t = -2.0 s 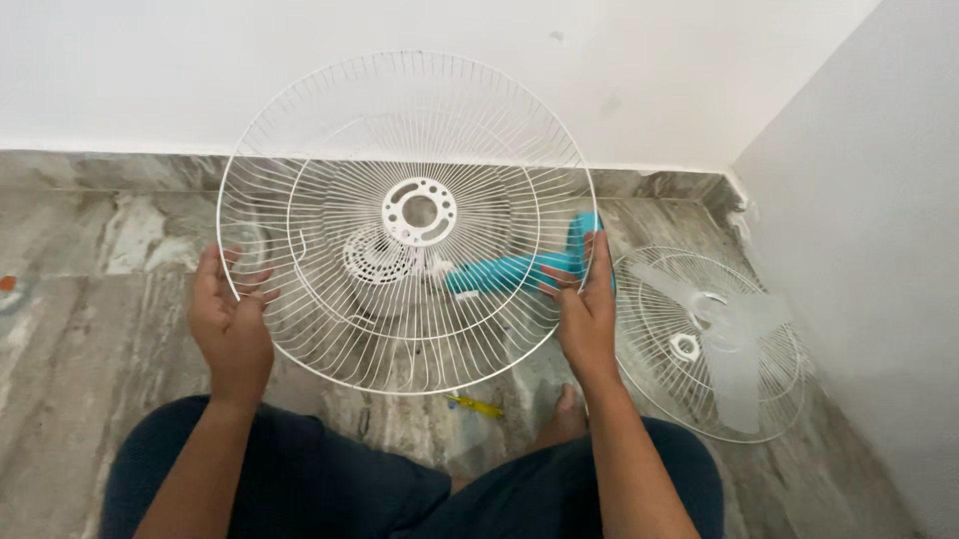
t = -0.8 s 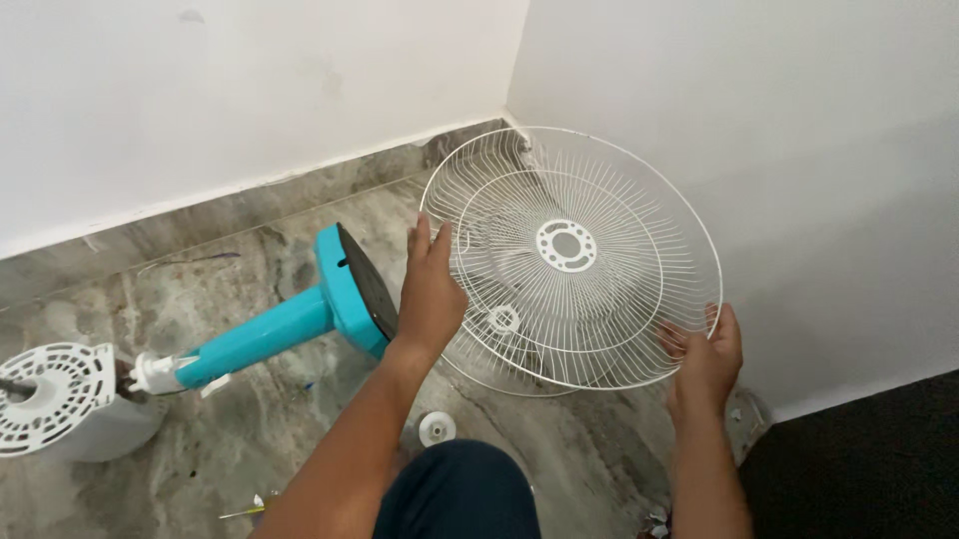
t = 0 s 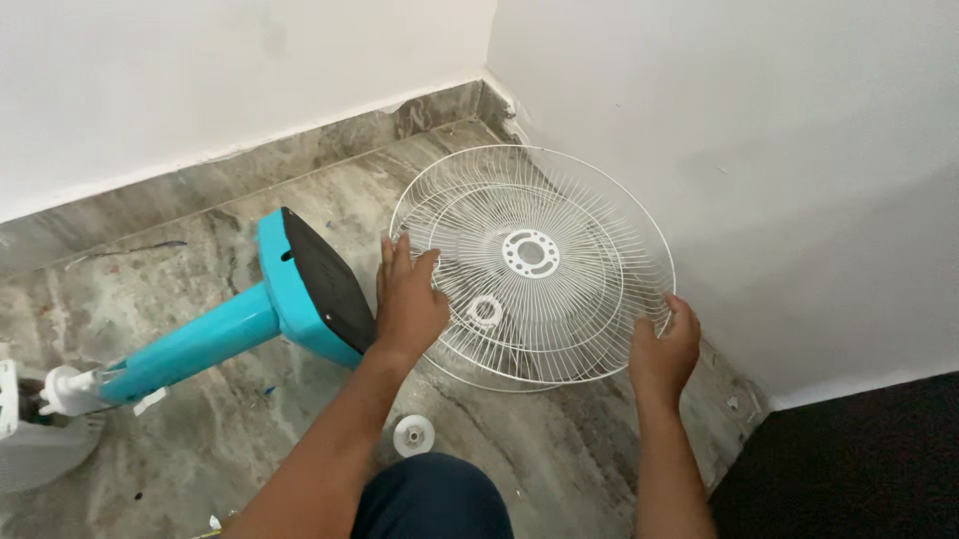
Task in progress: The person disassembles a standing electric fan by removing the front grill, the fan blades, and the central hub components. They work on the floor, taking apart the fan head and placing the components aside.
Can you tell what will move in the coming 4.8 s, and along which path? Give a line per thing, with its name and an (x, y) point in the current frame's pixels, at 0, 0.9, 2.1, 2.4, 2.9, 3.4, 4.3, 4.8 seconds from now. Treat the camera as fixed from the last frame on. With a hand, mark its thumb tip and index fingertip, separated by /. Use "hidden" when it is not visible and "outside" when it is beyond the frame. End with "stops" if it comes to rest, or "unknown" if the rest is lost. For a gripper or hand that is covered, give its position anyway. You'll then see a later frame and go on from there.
white fan motor housing: (30, 434) (30, 434) (30, 434) (1, 451) outside (7, 448) (21, 451) (26, 454)
teal fan stand with base: (258, 311) (258, 311) (258, 311) (258, 311) (258, 311) (269, 335) (292, 342) (282, 334)
left hand: (430, 294)/(434, 253) (279, 355)/(284, 296) outside outside outside outside outside outside
right hand: (644, 319)/(667, 294) (420, 309)/(410, 282) outside outside outside outside outside outside

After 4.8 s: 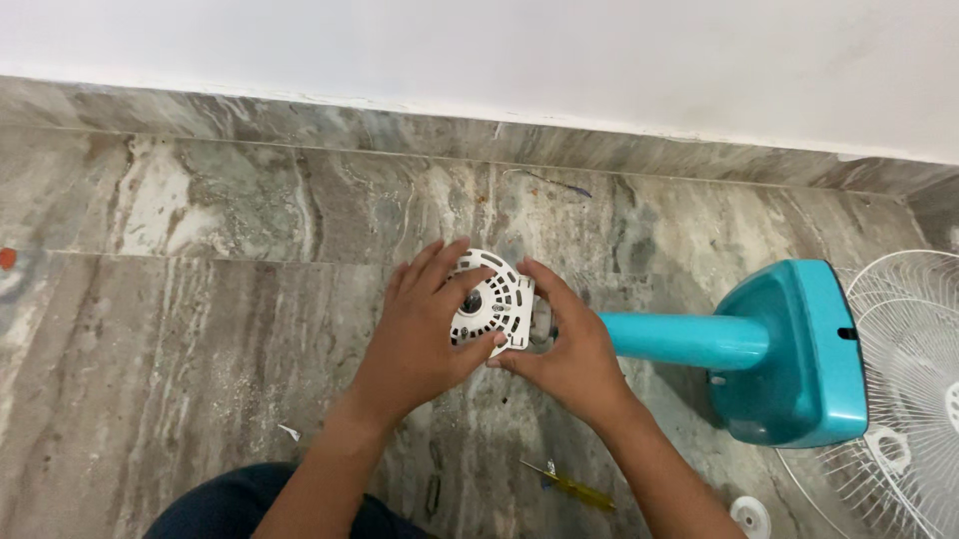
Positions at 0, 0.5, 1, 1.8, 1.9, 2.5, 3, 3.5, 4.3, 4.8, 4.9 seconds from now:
white fan motor housing: (479, 304) (463, 304) (462, 310) (452, 308) (453, 306) (449, 306) (447, 307) (445, 308) stops
teal fan stand with base: (730, 343) (719, 347) (728, 350) (724, 349) (728, 346) (725, 345) (728, 347) (738, 351) (746, 353) stops
left hand: (495, 342)/(485, 273) (480, 312)/(476, 281) (473, 317)/(466, 301) (458, 310)/(456, 298) (459, 311)/(457, 298) (456, 308)/(454, 298) (454, 307)/(452, 297) (455, 308)/(451, 297) (448, 307)/(446, 296) stops
right hand: (491, 365)/(528, 260) (492, 361)/(498, 279) (517, 356)/(518, 275) (529, 362)/(528, 298) (544, 356)/(544, 306) (541, 347)/(539, 324) (543, 344)/(542, 326) (553, 346)/(553, 325) (561, 343)/(559, 320) stops

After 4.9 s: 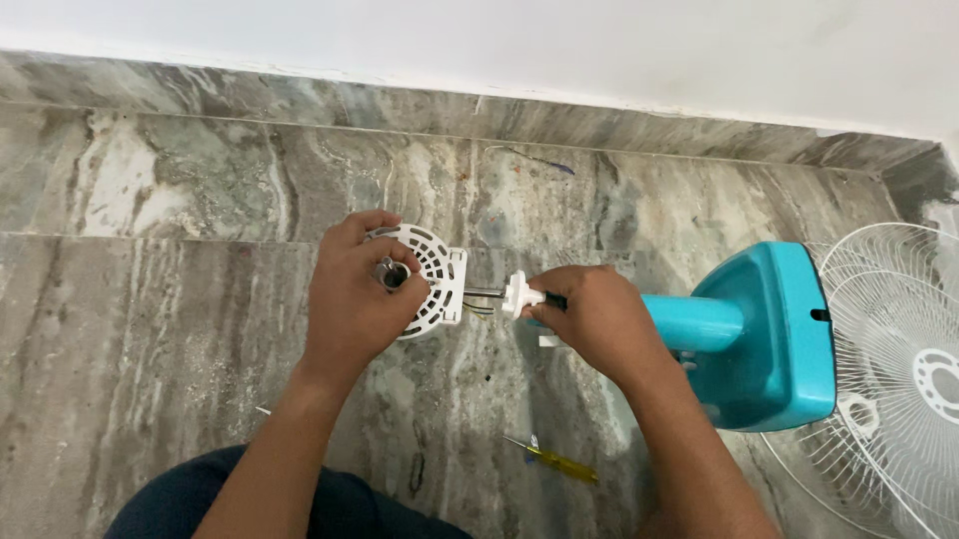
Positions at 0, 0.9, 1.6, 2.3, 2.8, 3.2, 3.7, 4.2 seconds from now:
white fan motor housing: (409, 280) (410, 281) (421, 288) (422, 284) (415, 282) (401, 279) (402, 277) (384, 277)
teal fan stand with base: (715, 325) (704, 319) (676, 333) (675, 330) (671, 326) (659, 325) (656, 321) (651, 323)
left hand: (413, 278)/(410, 267) (416, 280)/(413, 273) (424, 289)/(421, 278) (425, 281)/(423, 267) (416, 277)/(413, 270) (402, 274)/(399, 265) (402, 257)/(401, 241) (456, 304)/(471, 278)
right hand: (530, 312)/(530, 286) (515, 315)/(518, 294) (488, 324)/(494, 304) (499, 323)/(510, 298) (501, 314)/(507, 303) (497, 308)/(497, 300) stops

